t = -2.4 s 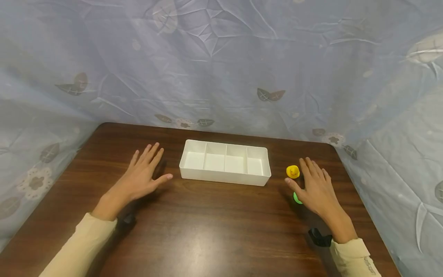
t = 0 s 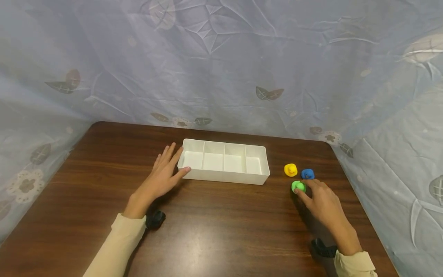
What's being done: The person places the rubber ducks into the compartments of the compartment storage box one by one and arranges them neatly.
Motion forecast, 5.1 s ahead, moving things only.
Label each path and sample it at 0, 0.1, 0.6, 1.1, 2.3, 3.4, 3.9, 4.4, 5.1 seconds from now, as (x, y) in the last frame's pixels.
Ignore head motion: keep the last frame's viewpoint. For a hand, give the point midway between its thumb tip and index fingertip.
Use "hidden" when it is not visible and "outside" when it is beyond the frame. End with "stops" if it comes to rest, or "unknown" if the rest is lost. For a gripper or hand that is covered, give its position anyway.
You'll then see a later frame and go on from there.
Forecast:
green rubber duck: (298, 187) (297, 183) (286, 165) (265, 153) (216, 144) (191, 149) (185, 163) stops
right hand: (297, 186) (296, 183) (285, 164) (263, 153) (214, 145) (189, 149) (192, 148) (186, 160) (187, 156)

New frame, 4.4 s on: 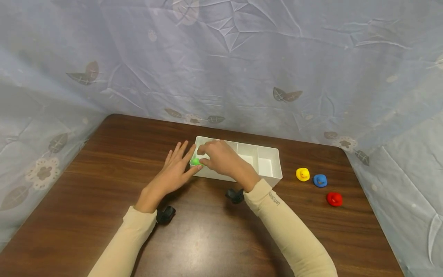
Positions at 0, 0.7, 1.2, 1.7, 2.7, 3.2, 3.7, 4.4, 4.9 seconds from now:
right hand: (199, 158) (200, 155) (202, 158) (201, 159) (207, 142) (251, 149) (286, 159) (300, 171) (304, 172)

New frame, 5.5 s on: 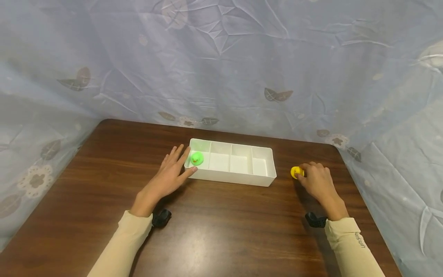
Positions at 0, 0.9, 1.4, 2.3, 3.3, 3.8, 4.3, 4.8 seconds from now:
yellow rubber duck: (297, 172) (296, 171) (297, 168) (287, 155) (260, 150) (247, 149) (232, 150) (225, 153)
right hand: (297, 171) (296, 169) (297, 166) (287, 154) (259, 149) (245, 149) (230, 149) (223, 152)

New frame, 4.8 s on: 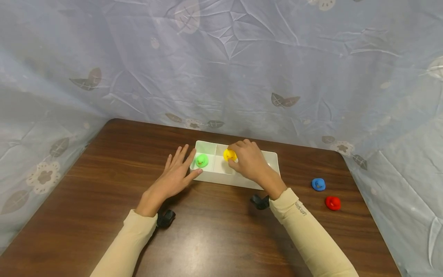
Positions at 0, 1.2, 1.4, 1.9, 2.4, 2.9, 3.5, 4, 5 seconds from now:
yellow rubber duck: (230, 155) (225, 164) stops
right hand: (228, 155) (227, 156) (226, 158) (222, 164) (230, 156) (250, 155) (272, 157) (291, 162) (317, 176)

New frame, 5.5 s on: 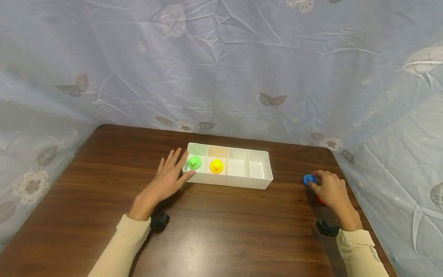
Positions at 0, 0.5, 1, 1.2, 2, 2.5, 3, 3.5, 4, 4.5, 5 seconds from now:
blue rubber duck: (309, 180) (309, 180) (308, 180) (307, 178) (296, 166) (284, 157) (269, 152) (257, 153) (248, 156) (243, 159) (237, 168)
right hand: (308, 178) (308, 179) (305, 178) (304, 176) (293, 164) (281, 156) (267, 151) (254, 153) (246, 156) (240, 159) (239, 159)

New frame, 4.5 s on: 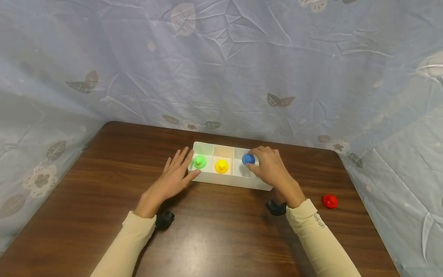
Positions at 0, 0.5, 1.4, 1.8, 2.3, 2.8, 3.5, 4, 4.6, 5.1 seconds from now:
blue rubber duck: (248, 159) (243, 169) (240, 171) (243, 169) stops
right hand: (246, 160) (245, 160) (237, 165) (240, 166) (239, 167) (241, 165) (242, 161) (267, 158) (299, 166) (329, 172)

